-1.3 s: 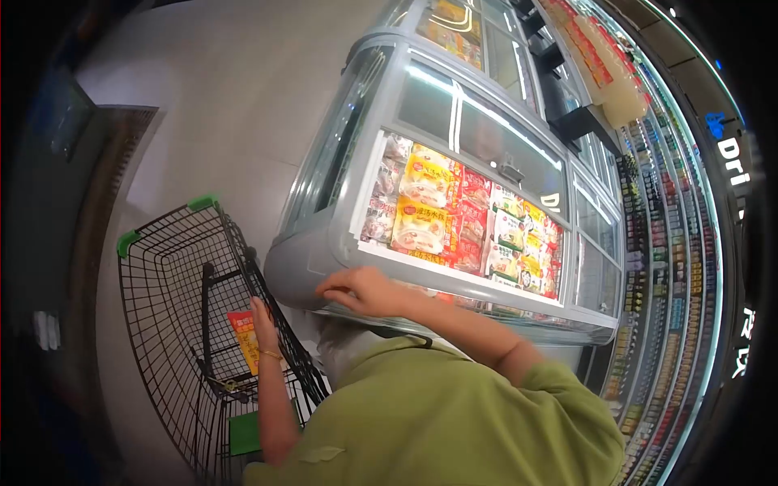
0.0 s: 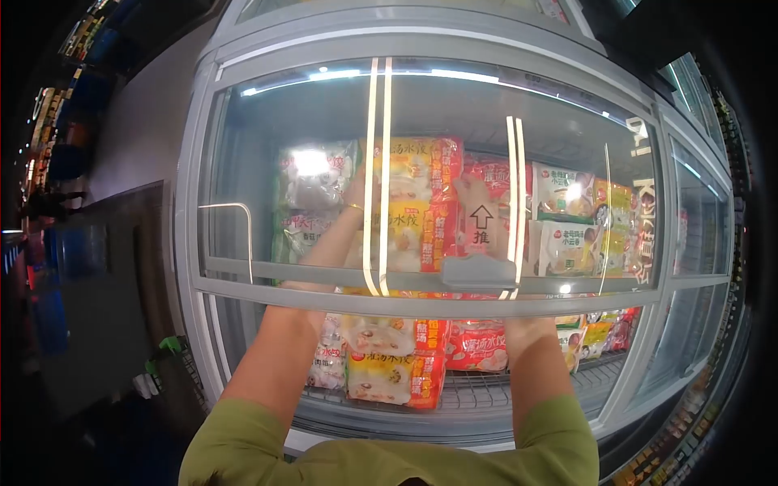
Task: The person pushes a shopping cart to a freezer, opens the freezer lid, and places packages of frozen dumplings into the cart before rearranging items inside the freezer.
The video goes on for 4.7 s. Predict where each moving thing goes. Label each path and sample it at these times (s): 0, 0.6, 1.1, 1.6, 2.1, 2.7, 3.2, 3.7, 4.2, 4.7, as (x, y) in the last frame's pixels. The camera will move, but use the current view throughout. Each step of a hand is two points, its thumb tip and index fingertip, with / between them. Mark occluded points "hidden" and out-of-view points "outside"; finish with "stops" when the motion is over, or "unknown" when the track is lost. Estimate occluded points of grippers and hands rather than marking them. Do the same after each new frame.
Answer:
yellow and red bag of frozen dumplings: (411, 170) (412, 170) (408, 203) (380, 449) outside outside outside outside outside outside
left hand: (379, 178)/(368, 168) (371, 167)/(371, 171) (347, 193)/(353, 193) (302, 428)/(317, 412) outside outside outside/(262, 478) outside/(261, 472) outside/(263, 474) outside/(252, 474)
right hand: (456, 180)/(464, 178) (454, 177)/(454, 176) (475, 202)/(468, 194) (471, 452)/(457, 420) outside outside outside outside/(339, 474) outside/(339, 480) outside/(324, 483)

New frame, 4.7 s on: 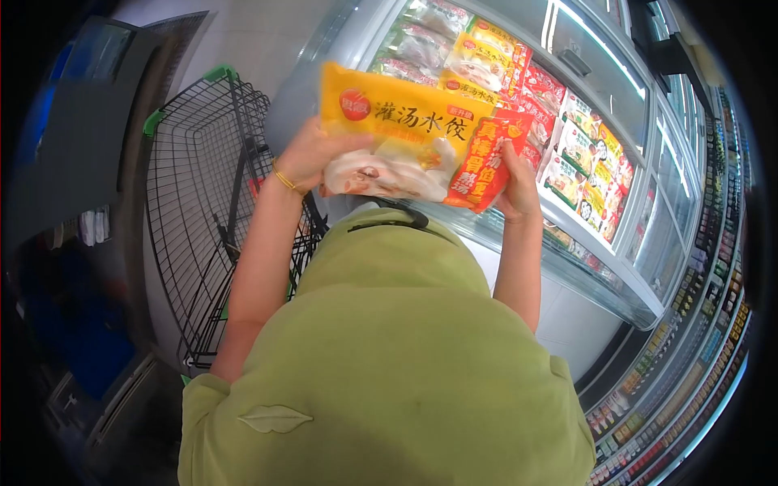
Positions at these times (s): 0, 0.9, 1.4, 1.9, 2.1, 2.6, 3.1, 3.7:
yellow and red bag of frozen dumplings: (416, 140) (197, 214) (271, 211) (253, 201) (253, 201) hidden hidden hidden
left hand: (369, 138)/(376, 120) (200, 239)/(201, 229) (287, 227)/(289, 225) (239, 212)/(248, 213) (200, 167)/(214, 175) (418, 74)/(421, 75) (455, 62)/(444, 62) (442, 72)/(431, 68)
right hand: (504, 140)/(490, 125) (191, 180)/(194, 177) (266, 183)/(266, 176) (213, 193)/(220, 189) (255, 151)/(275, 154) (564, 123)/(572, 150) (521, 105)/(520, 110) (519, 105)/(519, 108)

